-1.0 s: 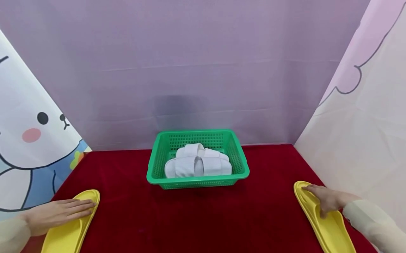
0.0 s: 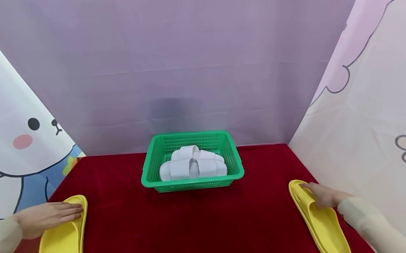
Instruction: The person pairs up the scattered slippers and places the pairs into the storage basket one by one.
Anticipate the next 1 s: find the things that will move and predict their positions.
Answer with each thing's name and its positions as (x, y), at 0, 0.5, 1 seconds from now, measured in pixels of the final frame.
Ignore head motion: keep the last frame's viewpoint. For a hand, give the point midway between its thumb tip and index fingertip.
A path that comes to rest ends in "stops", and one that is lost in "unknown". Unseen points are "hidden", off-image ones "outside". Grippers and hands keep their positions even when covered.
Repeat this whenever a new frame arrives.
yellow slipper: (64, 230) (71, 204) (79, 174)
yellow slipper: (319, 216) (307, 206) (293, 179)
left hand: (71, 225) (58, 200) (62, 177)
right hand: (309, 197) (306, 185) (298, 163)

